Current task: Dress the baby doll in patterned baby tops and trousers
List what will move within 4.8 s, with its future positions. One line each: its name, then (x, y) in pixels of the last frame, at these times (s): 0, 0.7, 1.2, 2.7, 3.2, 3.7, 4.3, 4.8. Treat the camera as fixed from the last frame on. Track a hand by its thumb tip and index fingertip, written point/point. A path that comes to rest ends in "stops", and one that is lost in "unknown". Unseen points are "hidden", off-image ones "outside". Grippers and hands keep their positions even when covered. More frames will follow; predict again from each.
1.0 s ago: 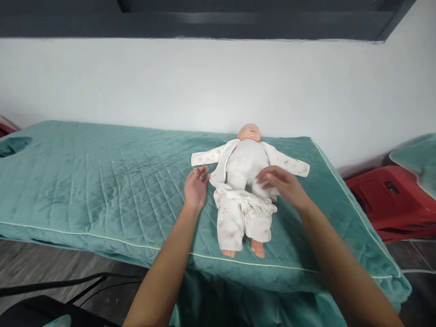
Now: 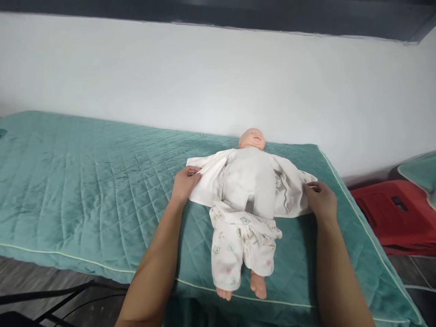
baby doll: (250, 173) (250, 173) (250, 173) (250, 173) (250, 173) (250, 173) (250, 173) (249, 160)
white patterned baby top: (211, 176) (215, 161) stops
white patterned baby trousers: (244, 238) (242, 244) (243, 244) (248, 218) (249, 219) (248, 221) (247, 218) (249, 217)
left hand: (201, 175)/(200, 173) (236, 219)/(236, 212) (233, 222)/(232, 220) (227, 196)/(227, 190) (223, 197)/(228, 200) (223, 193)/(223, 191) (220, 189)/(226, 184) (227, 191)/(229, 190)
right hand: (305, 185)/(307, 185) (253, 224)/(261, 226) (259, 227)/(267, 230) (269, 186)/(274, 182) unknown

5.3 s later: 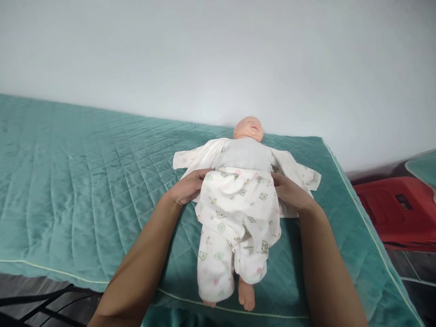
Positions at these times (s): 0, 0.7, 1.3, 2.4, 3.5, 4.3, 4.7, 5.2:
white patterned baby trousers: (238, 219) (239, 221) (239, 224) (242, 223) (242, 225) (239, 229) (239, 230) (238, 225)
left hand: (218, 189)/(220, 183) (215, 192)/(205, 186) (216, 187)/(205, 184) (217, 189)/(218, 190) (214, 182)/(216, 174) (228, 180)/(227, 178) (229, 185)/(220, 185) (225, 164)/(218, 169)
right hand: (262, 192)/(257, 182) (262, 188)/(266, 180) (268, 187)/(273, 175) (262, 183)/(266, 175) (266, 180)/(267, 177) (262, 184)/(267, 182) (261, 188)/(268, 191) (259, 187)/(269, 185)

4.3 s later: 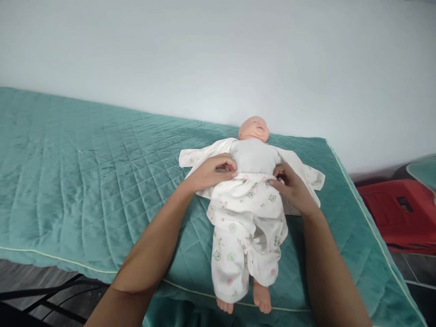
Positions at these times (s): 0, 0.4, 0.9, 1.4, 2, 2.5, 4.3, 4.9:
white patterned baby trousers: (247, 223) (247, 224) (246, 220) (246, 220) (246, 219) (249, 207) (247, 197) (249, 198)
left hand: (238, 175)/(235, 174) (238, 180)/(229, 180) (234, 160)/(226, 165) (236, 161)/(229, 165) (237, 160)/(230, 165) (236, 148)/(230, 153) (229, 154)/(238, 147) (225, 169)/(230, 163)
right hand: (269, 181)/(274, 179) (269, 184)/(276, 187) (267, 184)/(276, 182) (267, 183)/(273, 172) (270, 174)/(275, 181) (266, 156)/(270, 164) unknown

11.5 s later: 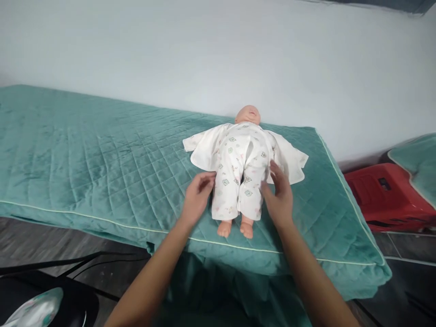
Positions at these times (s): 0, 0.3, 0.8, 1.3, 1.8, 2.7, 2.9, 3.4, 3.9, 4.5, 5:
white patterned baby trousers: (240, 169) (242, 171) (241, 178) (242, 173) (244, 177) (239, 181) (244, 178) (245, 171) (249, 176) (242, 197) (242, 197)
left hand: (214, 182)/(215, 176) (217, 224)/(221, 212) (209, 227)/(213, 227) (238, 218)/(242, 214) (246, 226)/(248, 226) (222, 178)/(226, 167) (234, 179)/(237, 172) unknown
right hand: (262, 182)/(267, 168) (238, 222)/(232, 215) (236, 233)/(228, 235) (259, 220)/(257, 215) (268, 236)/(264, 234) (262, 182)/(255, 175) (263, 182)/(257, 177) (255, 176)/(250, 172) (259, 184)/(254, 175) (276, 195)/(261, 191) (291, 185)/(282, 175)

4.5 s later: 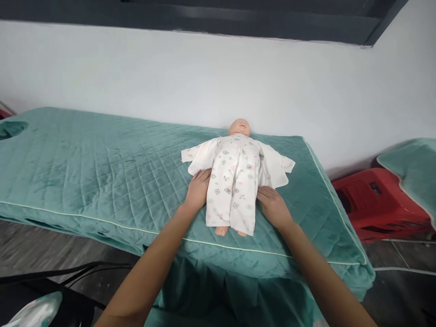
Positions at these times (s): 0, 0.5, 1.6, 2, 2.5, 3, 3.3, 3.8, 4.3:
white patterned baby top: (204, 154) (206, 158) (238, 163) (239, 172) stops
left hand: (214, 184)/(220, 176) (202, 178)/(204, 173) (221, 153)/(225, 154) (234, 135)/(238, 134) (231, 135)/(234, 136) (234, 131)/(236, 132) (236, 132)/(238, 131) (238, 132)/(238, 129) (237, 136)/(238, 130)
right hand: (263, 198)/(249, 195) (277, 189)/(268, 180) (251, 150)/(252, 155) (240, 137)/(247, 141) (243, 131)/(244, 134) (240, 131)/(239, 132) (240, 132)/(238, 132) (237, 136)/(238, 134) (236, 139)/(239, 136)

